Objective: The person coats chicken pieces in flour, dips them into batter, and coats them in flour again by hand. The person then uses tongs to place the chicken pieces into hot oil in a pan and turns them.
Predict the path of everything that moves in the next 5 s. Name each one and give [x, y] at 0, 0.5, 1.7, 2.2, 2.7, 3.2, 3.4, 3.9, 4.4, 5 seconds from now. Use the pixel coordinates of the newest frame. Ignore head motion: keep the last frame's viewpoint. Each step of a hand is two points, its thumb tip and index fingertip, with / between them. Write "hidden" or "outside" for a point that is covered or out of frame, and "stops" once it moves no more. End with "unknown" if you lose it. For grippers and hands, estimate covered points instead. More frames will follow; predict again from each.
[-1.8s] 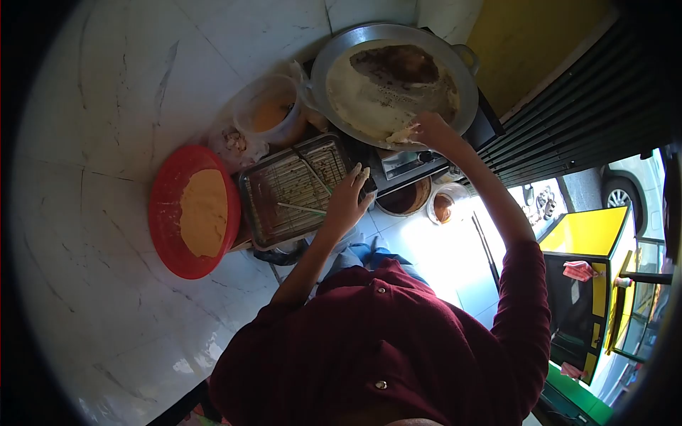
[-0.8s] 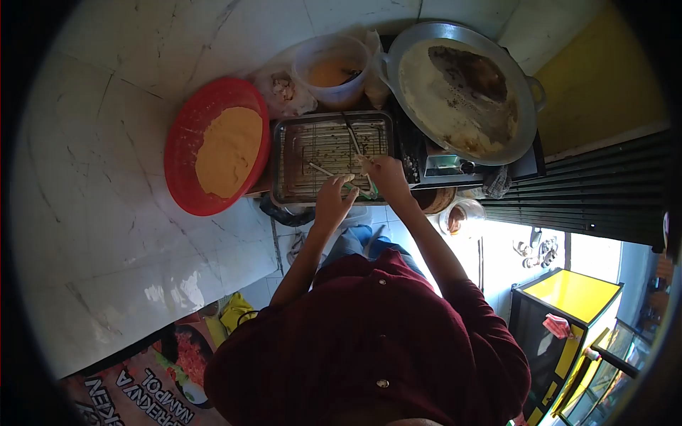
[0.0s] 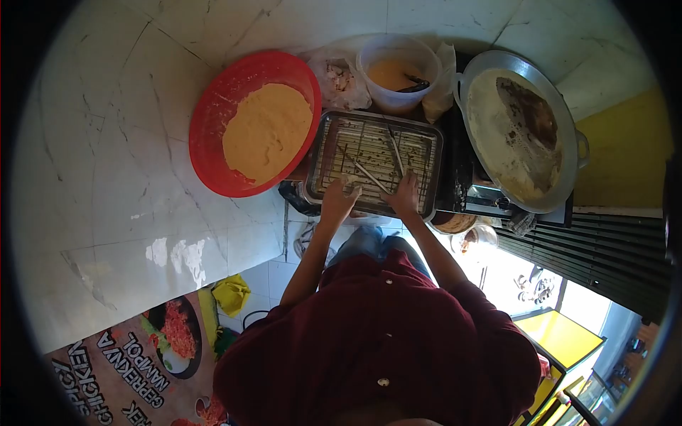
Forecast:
metal tongs with green handles: [384, 169] [385, 154] [585, 175] [571, 140] [572, 141] [588, 159] [589, 161] [592, 179] [582, 152] [587, 162]
battered chicken piece: hidden hidden hidden [576, 142] [573, 140] [574, 148] [572, 149] [577, 163] [575, 156] [573, 149]
left hand: [360, 190]/[352, 179] [381, 174]/[385, 176] [478, 188]/[464, 169] [481, 202]/[467, 193] [464, 198]/[453, 188] [463, 198]/[451, 189] [468, 200]/[458, 193] stops
right hand: [385, 194]/[409, 170] [394, 187]/[405, 175] [593, 215]/[602, 205] [589, 168]/[595, 154] [590, 170]/[595, 158] [600, 175]/[597, 177] [602, 177]/[597, 180] [603, 194]/[601, 193] [593, 175]/[599, 174] [599, 180]/[598, 183]

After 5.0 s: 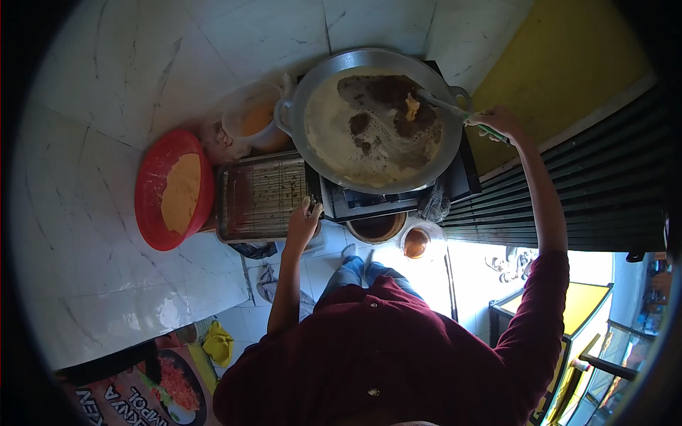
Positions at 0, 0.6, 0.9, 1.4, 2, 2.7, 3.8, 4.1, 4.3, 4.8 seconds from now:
metal tongs with green handles: [458, 112] [467, 126] [472, 125] [428, 111] [458, 123] [451, 121] [458, 122] [451, 124] [451, 122] [459, 122]
right hand: [471, 121]/[478, 126] [480, 135]/[484, 139] [484, 133]/[486, 139] [442, 127]/[456, 120] [484, 137]/[488, 117] [480, 142]/[486, 132] [484, 140]/[490, 127] [473, 144]/[476, 128] [476, 143]/[481, 130] [486, 146]/[492, 131]

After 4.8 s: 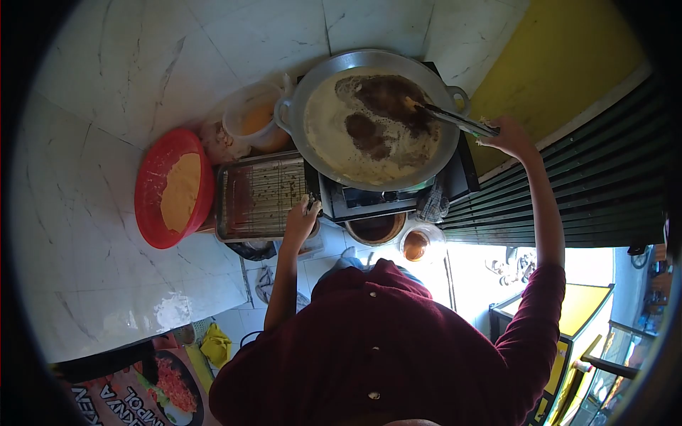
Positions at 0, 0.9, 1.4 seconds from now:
metal tongs with green handles: [457, 119] [411, 97] [424, 96]
right hand: [483, 143]/[490, 128] [436, 109]/[437, 91] [451, 111]/[458, 98]

